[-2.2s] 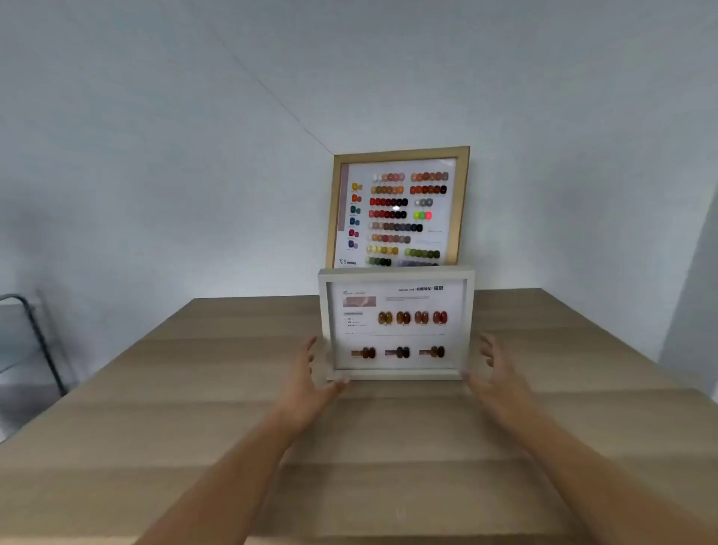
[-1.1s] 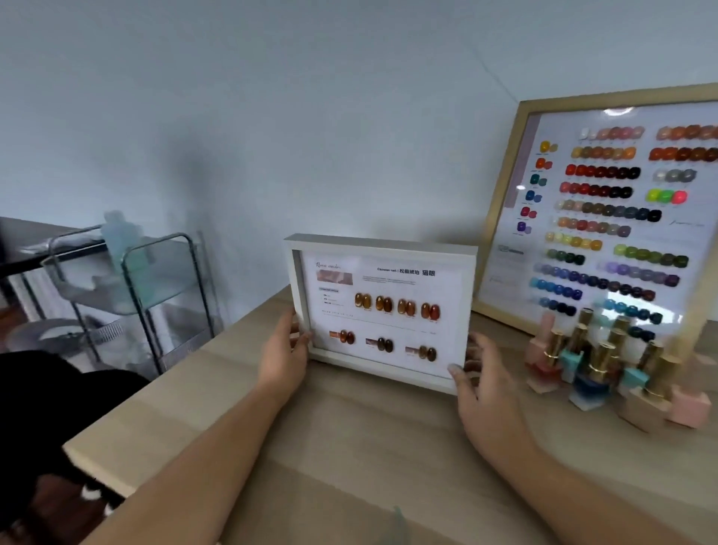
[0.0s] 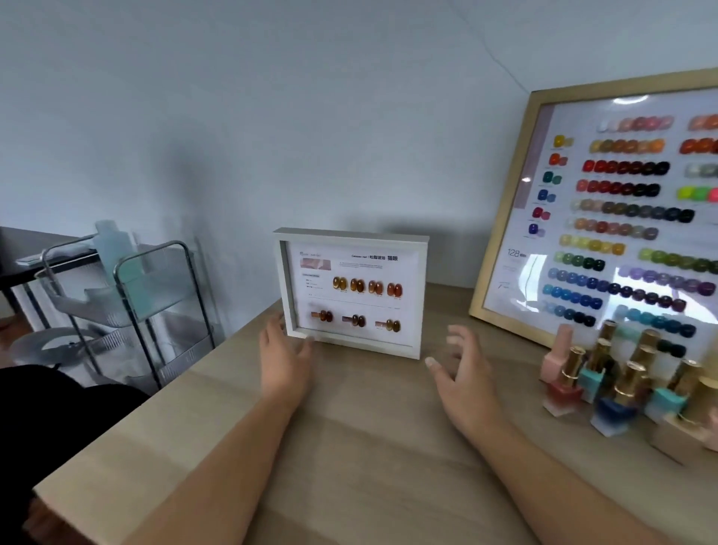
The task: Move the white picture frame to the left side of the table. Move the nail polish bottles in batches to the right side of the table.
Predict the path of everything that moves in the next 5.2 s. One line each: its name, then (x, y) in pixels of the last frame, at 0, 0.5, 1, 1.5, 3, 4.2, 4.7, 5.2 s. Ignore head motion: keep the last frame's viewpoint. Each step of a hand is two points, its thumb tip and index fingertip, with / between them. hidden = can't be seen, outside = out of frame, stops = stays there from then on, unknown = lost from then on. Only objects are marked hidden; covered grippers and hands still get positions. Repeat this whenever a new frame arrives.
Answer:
red nail polish bottle: (564, 385) (564, 385) (565, 384) (674, 449) outside stops
dark blue nail polish bottle: (617, 403) (617, 403) (617, 403) (617, 403) (617, 403) outside outside outside
beige nail polish bottle: (687, 425) (687, 425) (687, 425) (687, 425) (687, 425) outside outside outside
left hand: (312, 336)/(285, 310) (549, 418)/(516, 365) (581, 404)/(558, 382) (692, 480)/(677, 455) outside outside outside outside
right hand: (426, 359)/(443, 327) (689, 468)/outside outside outside outside outside outside outside

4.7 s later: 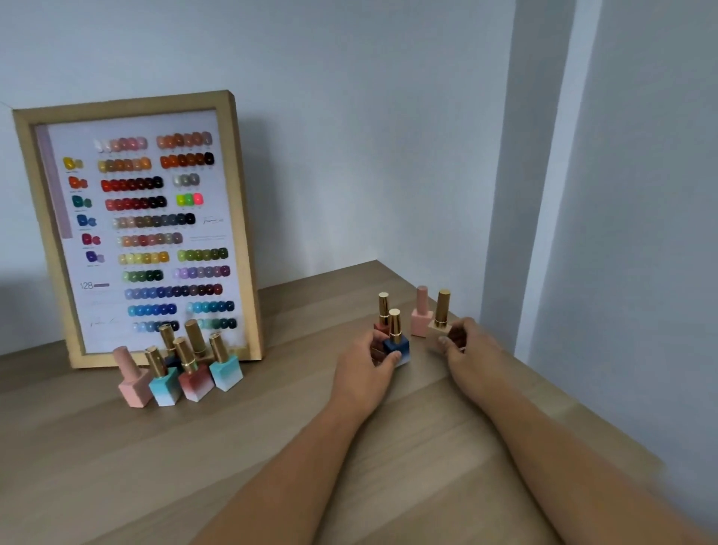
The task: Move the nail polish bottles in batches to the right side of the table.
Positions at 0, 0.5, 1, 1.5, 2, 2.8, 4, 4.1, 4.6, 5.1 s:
red nail polish bottle: (193, 374) (193, 374) (193, 374) (197, 367) (212, 391) (420, 366) stops
turquoise nail polish bottle: (223, 364) (223, 364) (223, 364) (227, 363) (260, 365) (468, 358) stops
pink nail polish bottle: (132, 380) (132, 380) (132, 380) (132, 380) (132, 380) (132, 380) (132, 380) (132, 380) (138, 373) (114, 394)
beige nail polish bottle: (199, 343) (199, 343) (199, 343) (199, 343) (199, 343) (199, 343) (199, 343) (199, 343) (201, 354) (218, 363)
left hand: (399, 352)/(395, 338) (342, 377)/(335, 360) (201, 401)/(181, 365) (200, 377)/(188, 362) (215, 403)/(210, 379) (419, 379)/(416, 358) (137, 414)/(111, 396) (139, 407)/(107, 388) (149, 390)/(138, 365) (124, 406)/(113, 386)
right hand: (439, 334)/(444, 327) (450, 333)/(464, 324) (259, 392)/(260, 367) (231, 371)/(229, 341) (264, 376)/(265, 357) (472, 367)/(474, 351) (208, 414)/(212, 388) (202, 393)/(212, 363) (203, 366)/(208, 335) (224, 377)/(221, 353)

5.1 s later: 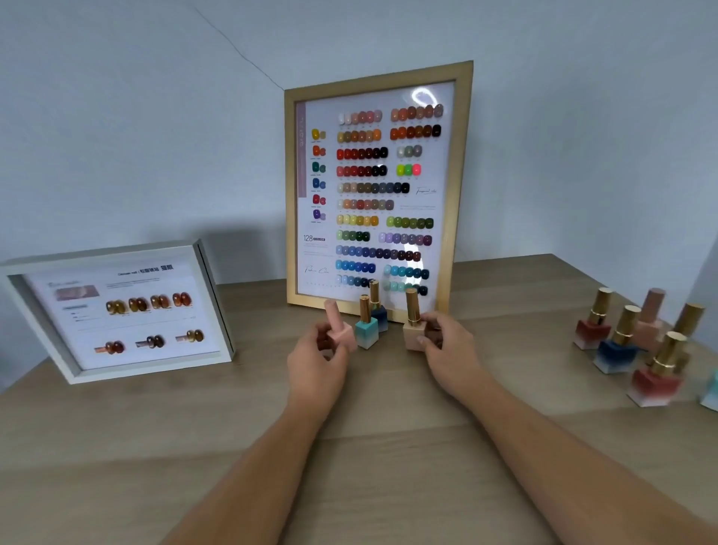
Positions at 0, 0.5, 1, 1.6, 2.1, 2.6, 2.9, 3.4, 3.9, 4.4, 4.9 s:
pink nail polish bottle: (340, 328) (504, 367) (596, 364) stops
beige nail polish bottle: (414, 324) (587, 380) (707, 396) (701, 390) stops
turquoise nail polish bottle: (366, 325) (366, 325) (366, 325) (366, 325) (366, 325) (366, 323) (360, 323) (349, 318) (380, 326) (523, 333) (554, 329)
dark blue nail polish bottle: (377, 309) (377, 309) (377, 309) (377, 309) (377, 309) (377, 309) (376, 310) (375, 312) (451, 339) (648, 399) (670, 402)
left hand: (346, 341)/(338, 322) (508, 384)/(504, 354) (596, 379)/(590, 348) (586, 378)/(577, 343) (439, 366)/(438, 347) (379, 336)/(356, 318) (364, 330)/(354, 317) (353, 325)/(343, 313) (384, 334)/(377, 320) (531, 348)/(522, 328) (561, 345)/(554, 327)
right hand: (419, 337)/(416, 315) (590, 403)/(587, 370) (715, 418)/(715, 383) outside (517, 384)/(522, 367) (392, 330)/(393, 308) (384, 318)/(386, 294) (375, 321)/(377, 298) (448, 349)/(447, 326) (633, 415)/(641, 388) (659, 416)/(664, 383)

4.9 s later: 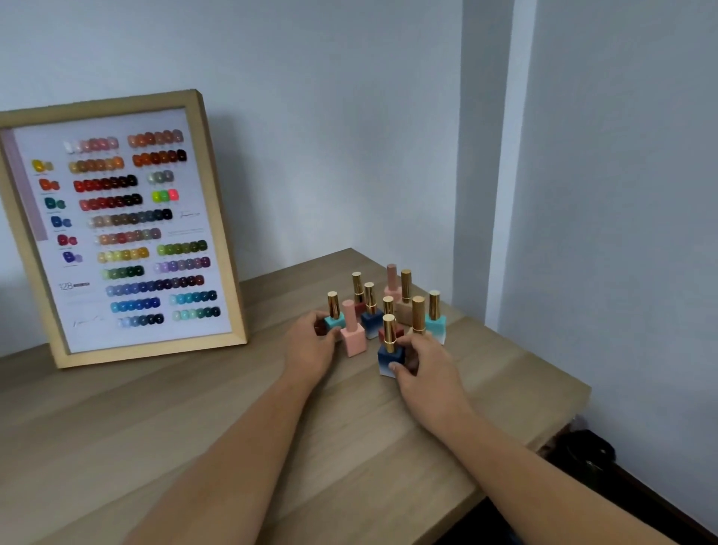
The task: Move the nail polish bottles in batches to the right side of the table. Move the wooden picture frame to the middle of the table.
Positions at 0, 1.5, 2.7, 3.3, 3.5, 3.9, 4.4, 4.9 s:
wooden picture frame: (121, 230) (132, 232) (132, 218) stops
left hand: (336, 327)/(332, 313) (84, 351)/(37, 344) (62, 357)/(33, 326) (62, 346)/(29, 317) (55, 342)/(20, 311) (61, 339)/(17, 308) (66, 341)/(24, 317) (65, 333)/(21, 305)
right hand: (389, 361)/(389, 335) (216, 301)/(233, 284) (235, 280)/(244, 263) (229, 277)/(237, 257) (229, 279)/(238, 254) (228, 275)/(239, 255) (231, 280)/(241, 258) (227, 273)/(236, 248)

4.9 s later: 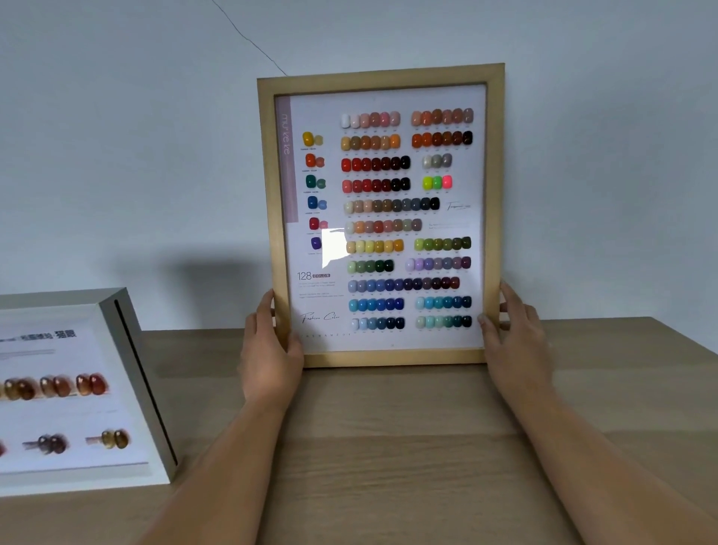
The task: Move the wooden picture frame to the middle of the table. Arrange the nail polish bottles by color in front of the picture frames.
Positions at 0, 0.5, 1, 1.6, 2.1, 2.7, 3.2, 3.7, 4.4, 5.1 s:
wooden picture frame: (385, 219) (384, 219) (359, 229) stops
pink nail polish bottle: hidden hidden outside outside outside outside outside outside (711, 347) (711, 334)
pink nail polish bottle: outside outside outside outside outside outside (699, 352) (688, 353) (679, 345) (675, 329)
left hand: (293, 331)/(269, 290) (294, 328)/(270, 284) (327, 368)/(321, 343) outside outside outside (710, 312)/(713, 312) (715, 347)/(706, 314) (697, 366)/(676, 342) (693, 355)/(654, 323)
right hand: (482, 314)/(503, 281) (481, 318)/(504, 273) (495, 358)/(489, 339) outside outside outside outside outside outside/(717, 347) outside

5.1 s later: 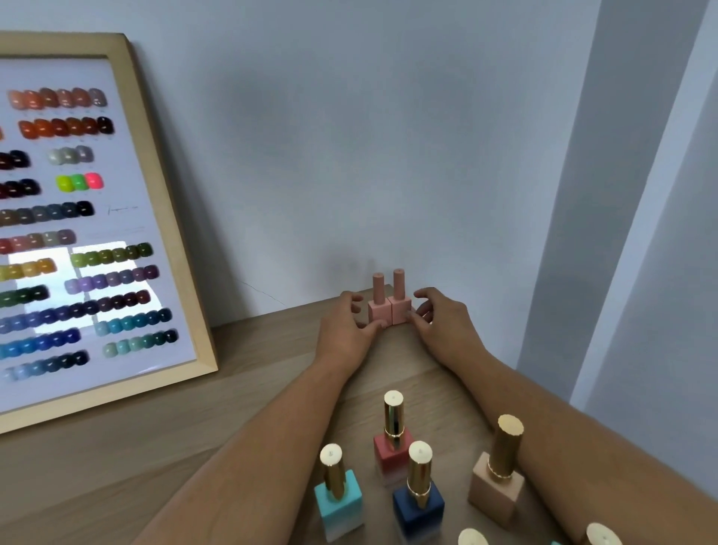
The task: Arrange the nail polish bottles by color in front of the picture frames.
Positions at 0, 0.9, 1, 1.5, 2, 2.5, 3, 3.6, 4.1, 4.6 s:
turquoise nail polish bottle: (595, 537) (595, 537) outside (539, 396) (424, 320) (413, 320) (411, 318) (405, 308) (400, 302) (402, 309)
turquoise nail polish bottle: (338, 494) (338, 494) (340, 489) (331, 395) (382, 330) (386, 326) (388, 320) (385, 310) (381, 305) (380, 313)
left hand: (386, 319)/(365, 295) (370, 492)/(368, 457) (356, 489)/(361, 469) (334, 379)/(338, 353) (384, 309)/(386, 295) (392, 331)/(377, 304) (393, 327)/(380, 320) (390, 319)/(375, 312) (385, 312)/(371, 305) (374, 352)/(367, 347)
right hand: (408, 310)/(413, 292) outside/(582, 533) outside (546, 379)/(539, 376) (428, 306)/(418, 295) (413, 315)/(415, 290) (410, 325)/(416, 308) (407, 315)/(413, 296) (402, 309)/(407, 291) (459, 325)/(463, 314)

